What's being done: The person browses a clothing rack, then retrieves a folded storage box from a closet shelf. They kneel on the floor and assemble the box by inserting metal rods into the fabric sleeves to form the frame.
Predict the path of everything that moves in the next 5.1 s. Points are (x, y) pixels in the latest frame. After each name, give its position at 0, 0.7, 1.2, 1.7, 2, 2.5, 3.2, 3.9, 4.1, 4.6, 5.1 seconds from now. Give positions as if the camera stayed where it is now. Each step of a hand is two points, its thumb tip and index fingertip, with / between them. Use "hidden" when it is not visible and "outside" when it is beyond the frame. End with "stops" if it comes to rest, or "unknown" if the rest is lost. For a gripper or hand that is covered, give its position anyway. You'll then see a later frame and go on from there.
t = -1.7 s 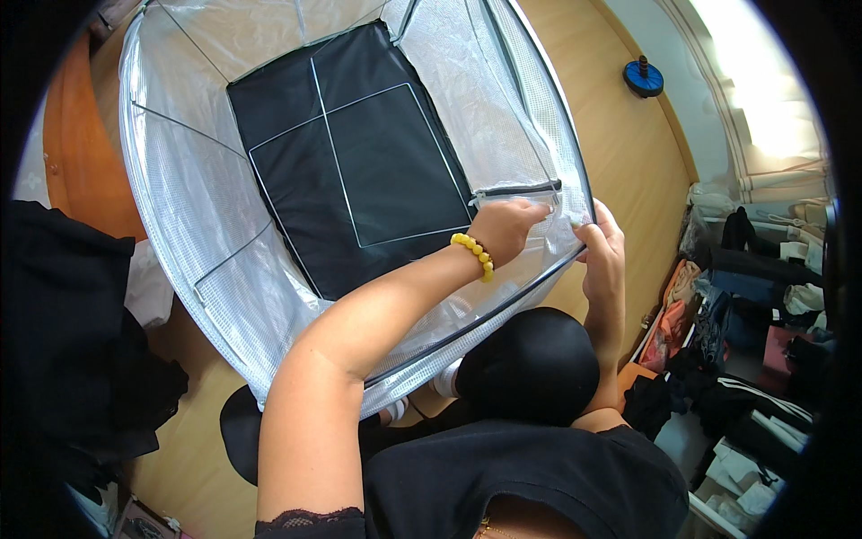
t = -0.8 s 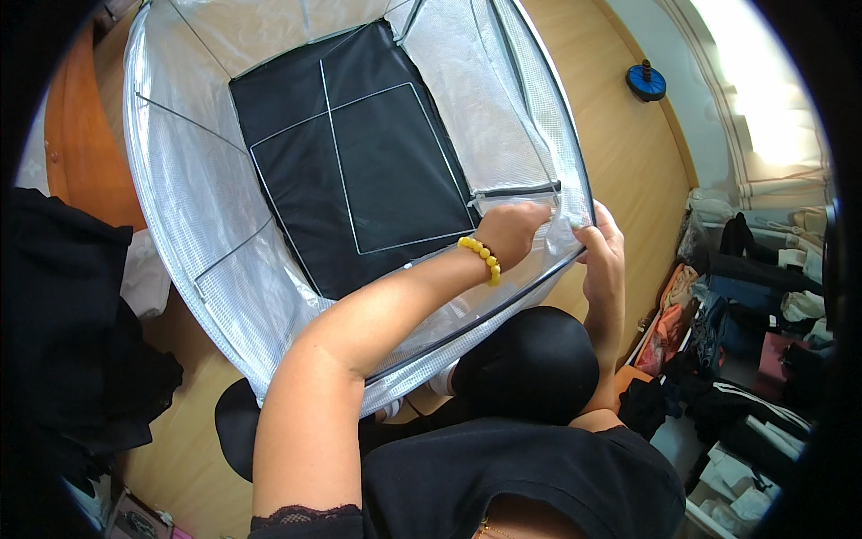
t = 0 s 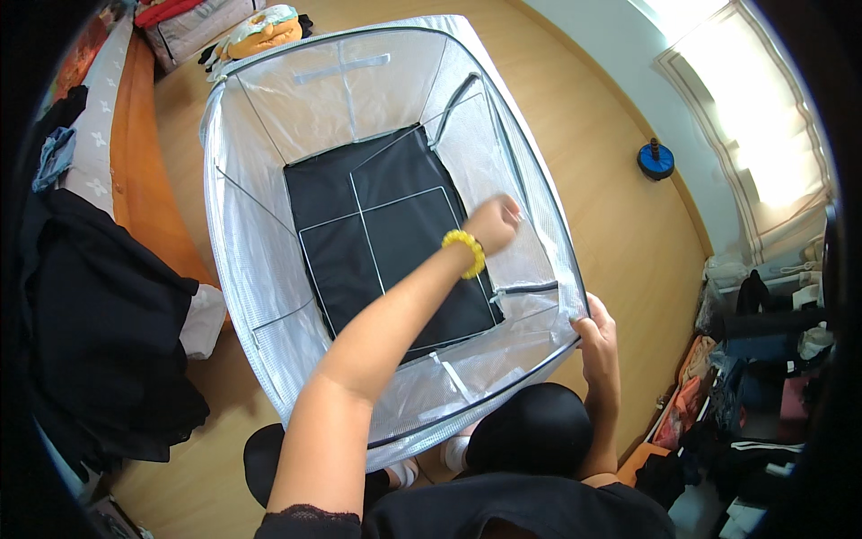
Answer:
translucent fabric storage box with black base: (391, 243) (400, 232) (394, 222) (404, 213) (408, 211) (412, 211) (562, 262) (539, 259) (532, 259) stops
U-shaped metal rod: (369, 243) (380, 271) (385, 290) (412, 300) (416, 303) (424, 292) (489, 279) (498, 295) (495, 296) stops
left hand: (513, 220)/(513, 215) (441, 86)/(443, 97) (367, 102)/(369, 109) (344, 111)/(348, 108) (373, 105)/(366, 116) (245, 130)/(220, 124) (455, 145)/(439, 73) (405, 89)/(400, 98) (409, 92)/(397, 99) (400, 89)/(395, 100) (393, 90)/(393, 99)
right hand: (579, 320)/(568, 296) (591, 317)/(583, 290) (593, 174)/(584, 170) (553, 103)/(556, 89) (366, 137)/(363, 122) (378, 127)/(382, 129) (434, 137)/(425, 153) (397, 114)/(390, 145) (389, 111)/(378, 153) (390, 116)/(373, 160) (383, 112)/(364, 160)

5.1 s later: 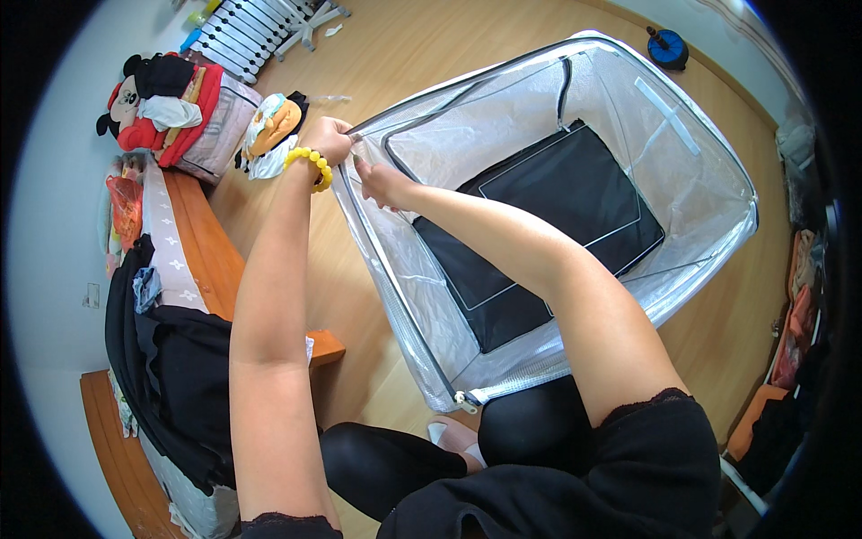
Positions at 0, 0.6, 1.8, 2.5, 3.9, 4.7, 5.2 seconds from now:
translucent fabric storage box with black base: (539, 222) (542, 221) (539, 221) (538, 221) (533, 223) (521, 223) (515, 216)
U-shaped metal rod: (532, 272) (571, 281) (528, 241) (529, 235) (507, 237) (508, 208) (491, 173)
left hand: (350, 140)/(357, 145) (358, 135)/(355, 141) (349, 137)/(354, 140) (352, 133)/(357, 127) (375, 120)/(377, 124) (377, 128)/(380, 129) (378, 140)/(378, 136)
right hand: (354, 159)/(367, 199) (362, 156)/(367, 181) (368, 163)/(363, 156) (370, 157)/(371, 147) (433, 114)/(438, 125) (510, 201)/(511, 205) (497, 169)/(495, 166)

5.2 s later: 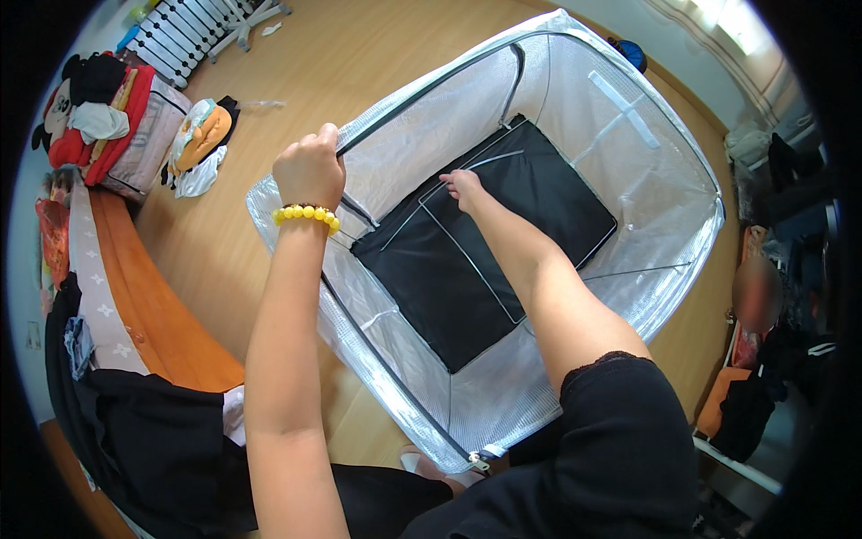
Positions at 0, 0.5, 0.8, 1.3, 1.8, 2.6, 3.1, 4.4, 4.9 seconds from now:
translucent fabric storage box with black base: (488, 236) (483, 233) (482, 233) (479, 237) (477, 235) stops
U-shaped metal rod: (444, 182) (442, 171) (439, 173) (426, 183) (431, 167) (434, 169) (425, 170) (414, 169) (414, 169)
U-shaped metal rod: (467, 261) (467, 261) (467, 261) (467, 261) (467, 261) (467, 261) (467, 261) (485, 271) (493, 343)
right hand: (445, 176)/(443, 172) (446, 162)/(446, 156) (443, 166)/(449, 159) (412, 205)/(421, 181) (422, 177)/(427, 164) (442, 183)/(442, 169) (442, 192)/(431, 182) (465, 264)/(479, 265) (469, 365)/(488, 365)

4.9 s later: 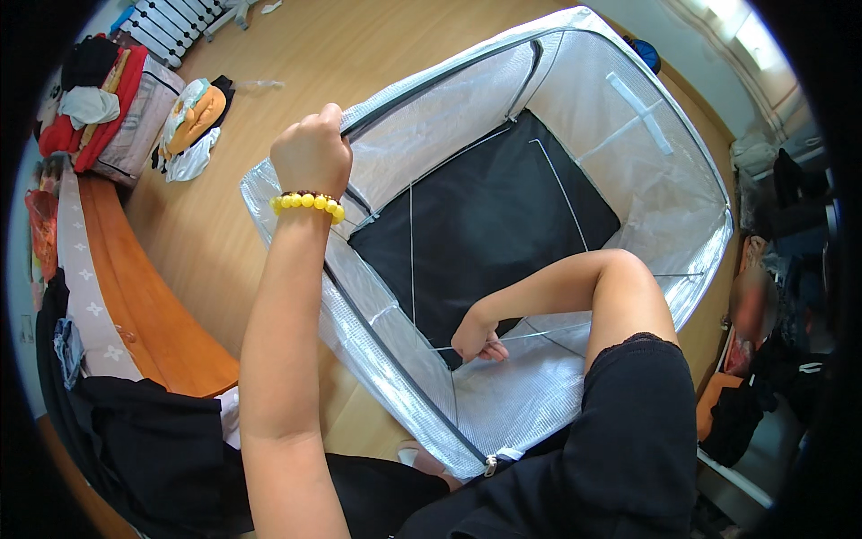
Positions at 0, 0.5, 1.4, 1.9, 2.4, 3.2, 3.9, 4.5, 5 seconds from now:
translucent fabric storage box with black base: (488, 237) (477, 236) (495, 230) (500, 229) (496, 230) (507, 232) stops
U-shaped metal rod: (439, 164) (439, 164) (450, 155) (444, 163) (437, 163) (450, 166) (452, 173) (459, 172) (463, 170)
U-shaped metal rod: (496, 341) (532, 308) stops
left hand: (331, 130)/(331, 126) (325, 136)/(323, 134) (340, 111)/(329, 106) (300, 127)/(290, 136) (297, 135)/(295, 142) (270, 162)/(263, 160) (263, 168)/(255, 177) stops
right hand: (471, 363)/(489, 362) (446, 205)/(447, 205) (450, 178)/(461, 148) (453, 183)/(457, 154) (385, 217)/(369, 191) (296, 190)/(305, 192) (274, 207)/(265, 199) (273, 209)/(272, 211) (273, 214)/(273, 216)

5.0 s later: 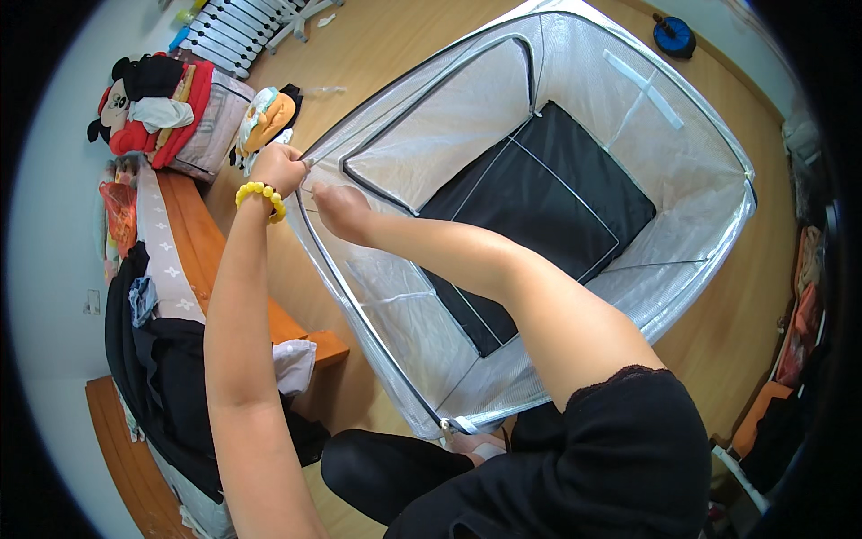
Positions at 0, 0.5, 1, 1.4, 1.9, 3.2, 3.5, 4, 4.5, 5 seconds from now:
translucent fabric storage box with black base: (523, 221) (521, 222) (520, 220) (522, 219) (522, 220) (503, 224) (504, 224) (509, 219) (506, 224) (490, 248)
U-shaped metal rod: (563, 299) (563, 299) (563, 299) (563, 299) (563, 299) (553, 300) (569, 300) (586, 290) (572, 271) (564, 267)
left hand: (307, 164)/(300, 172) (308, 165)/(301, 172) (309, 161)/(304, 169) (305, 162)/(306, 161) (318, 149)/(320, 153) (313, 159)/(316, 161) (311, 159)/(314, 162) (313, 172)/(316, 175) (337, 260)/(339, 265) (343, 298)/(333, 306)
right hand: (320, 202)/(321, 204) (321, 198)/(322, 200) (324, 187)/(326, 189) (326, 181)/(335, 186) (456, 208)/(465, 211) (424, 269)/(427, 261) (443, 258)/(446, 255) (466, 213)/(463, 215) (565, 137)/(539, 112) (595, 156)/(568, 142)

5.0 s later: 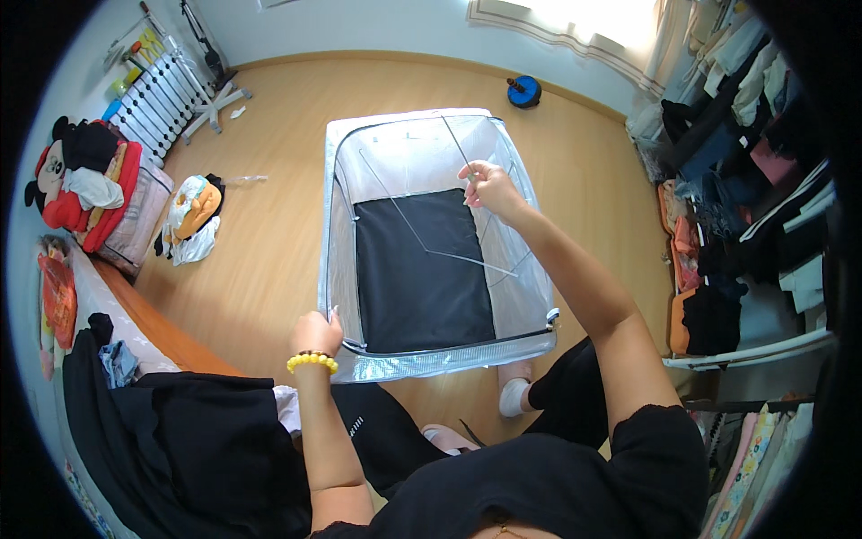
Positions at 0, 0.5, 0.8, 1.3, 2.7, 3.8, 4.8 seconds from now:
translucent fabric storage box with black base: (428, 249) (434, 246) (456, 222) (465, 206) (468, 212) (458, 227) (452, 239)
U-shaped metal rod: (471, 260) (467, 259) (488, 213) (507, 227) (530, 118) (469, 239) (469, 211)
left hand: (335, 311)/(322, 326) (345, 311)/(347, 303) (446, 298)/(436, 295) (537, 273)/(511, 271) (366, 205)/(347, 171) (345, 175)/(331, 156) (323, 157)/(323, 158)
right hand: (476, 180)/(461, 177) (490, 162)/(476, 155) (493, 146)/(470, 135) (491, 133)/(482, 131) (520, 72)/(501, 70) (372, 160)/(360, 156) (358, 157)/(348, 150)

